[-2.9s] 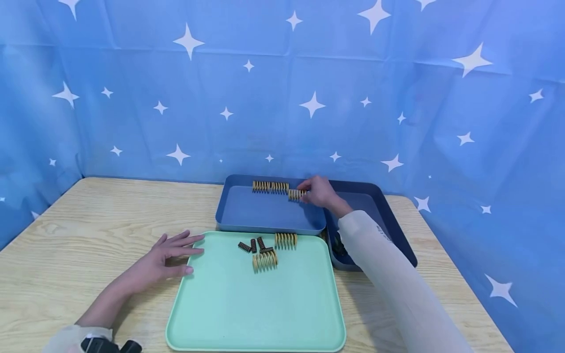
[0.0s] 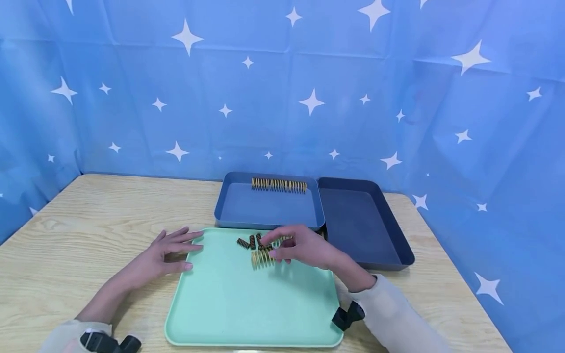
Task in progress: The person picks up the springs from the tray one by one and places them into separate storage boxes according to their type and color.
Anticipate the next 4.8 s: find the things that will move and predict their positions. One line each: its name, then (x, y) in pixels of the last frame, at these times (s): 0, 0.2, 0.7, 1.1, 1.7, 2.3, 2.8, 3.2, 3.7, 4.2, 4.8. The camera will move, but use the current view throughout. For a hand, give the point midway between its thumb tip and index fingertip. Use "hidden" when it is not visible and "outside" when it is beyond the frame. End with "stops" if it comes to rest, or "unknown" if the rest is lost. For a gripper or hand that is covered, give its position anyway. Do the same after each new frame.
yellow coil spring: (263, 258) (263, 258) (264, 260) (264, 262) (263, 264) (263, 265) (263, 265) (263, 265) (264, 264) (264, 262) (265, 245)
right hand: (273, 249) (272, 251) (273, 257) (273, 260) (270, 264) (270, 265) (270, 265) (270, 265) (271, 264) (271, 263) (273, 248)

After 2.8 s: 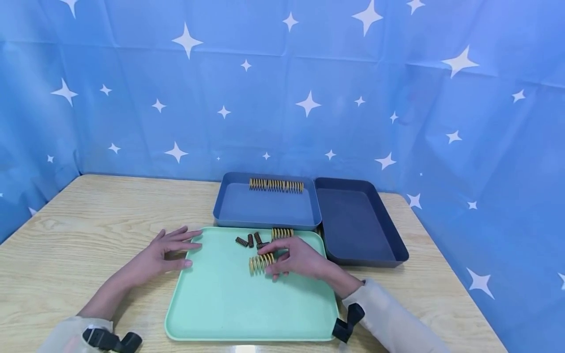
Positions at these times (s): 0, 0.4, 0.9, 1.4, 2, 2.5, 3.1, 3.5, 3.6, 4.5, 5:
yellow coil spring: (261, 263) (262, 263) (262, 262) (262, 260) (263, 243) (258, 228) (246, 209) (244, 199) (244, 197) (239, 199) (235, 197)
right hand: (268, 262) (269, 262) (269, 261) (269, 260) (271, 245) (265, 228) (252, 210) (250, 200) (250, 198) (245, 198) (241, 198)

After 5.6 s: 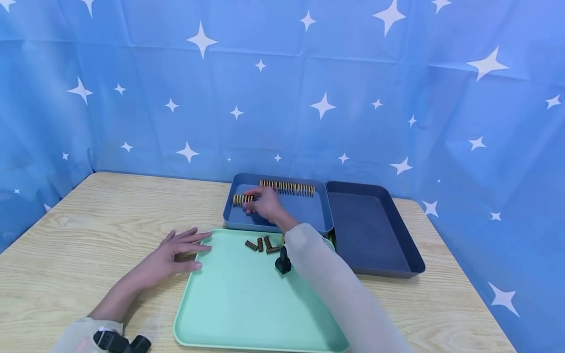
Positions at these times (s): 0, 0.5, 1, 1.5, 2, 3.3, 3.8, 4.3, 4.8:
yellow coil spring: (244, 199) (244, 197) (244, 195) (244, 190) (244, 187) stops
right hand: (249, 200) (250, 197) (254, 192) (255, 188) (256, 185) (276, 202) (275, 232) (277, 246) (279, 250)

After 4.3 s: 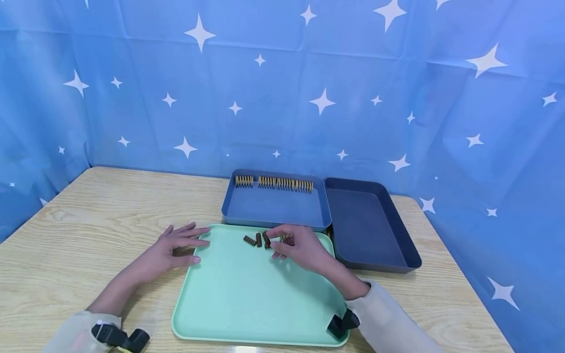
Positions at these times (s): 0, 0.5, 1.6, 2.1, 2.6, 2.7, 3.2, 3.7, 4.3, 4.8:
small brown spring: (269, 246) (271, 247) (275, 260) (272, 259) (270, 259) (270, 262) (269, 264) (267, 266) (268, 262) (282, 241)
right hand: (276, 241) (277, 246) (277, 261) (274, 263) (275, 263) (275, 264) (274, 268) (274, 269) (276, 264) (292, 243)

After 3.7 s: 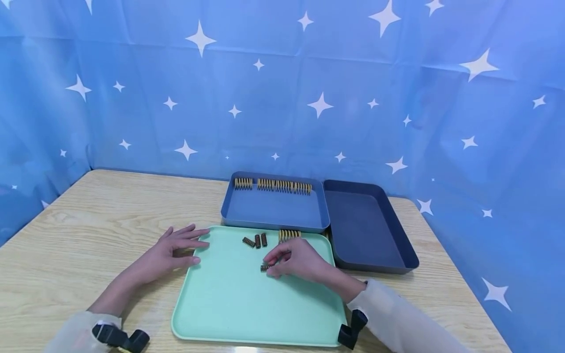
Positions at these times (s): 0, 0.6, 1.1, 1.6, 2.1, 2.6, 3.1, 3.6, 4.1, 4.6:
small brown spring: (266, 267) (266, 262) (280, 241) (307, 216) (329, 193) (334, 185) (337, 188) (331, 194) stops
right hand: (272, 269) (274, 264) (290, 243) (316, 218) (336, 195) (342, 187) (345, 190) (340, 195) stops

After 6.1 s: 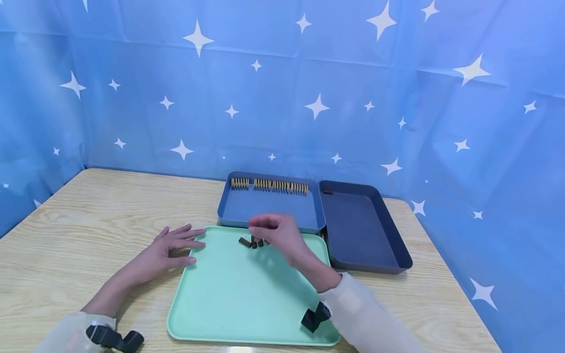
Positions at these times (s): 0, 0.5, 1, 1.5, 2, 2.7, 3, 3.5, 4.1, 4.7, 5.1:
small brown spring: (245, 242) (245, 241) (243, 245) (241, 252) (239, 255) (239, 254) (239, 249) (278, 218) (322, 190) (336, 184) (341, 190)
right hand: (255, 228) (248, 243) (247, 249) (246, 255) (245, 259) (244, 257) (245, 252) (284, 220) (329, 192) (344, 186) (350, 191)

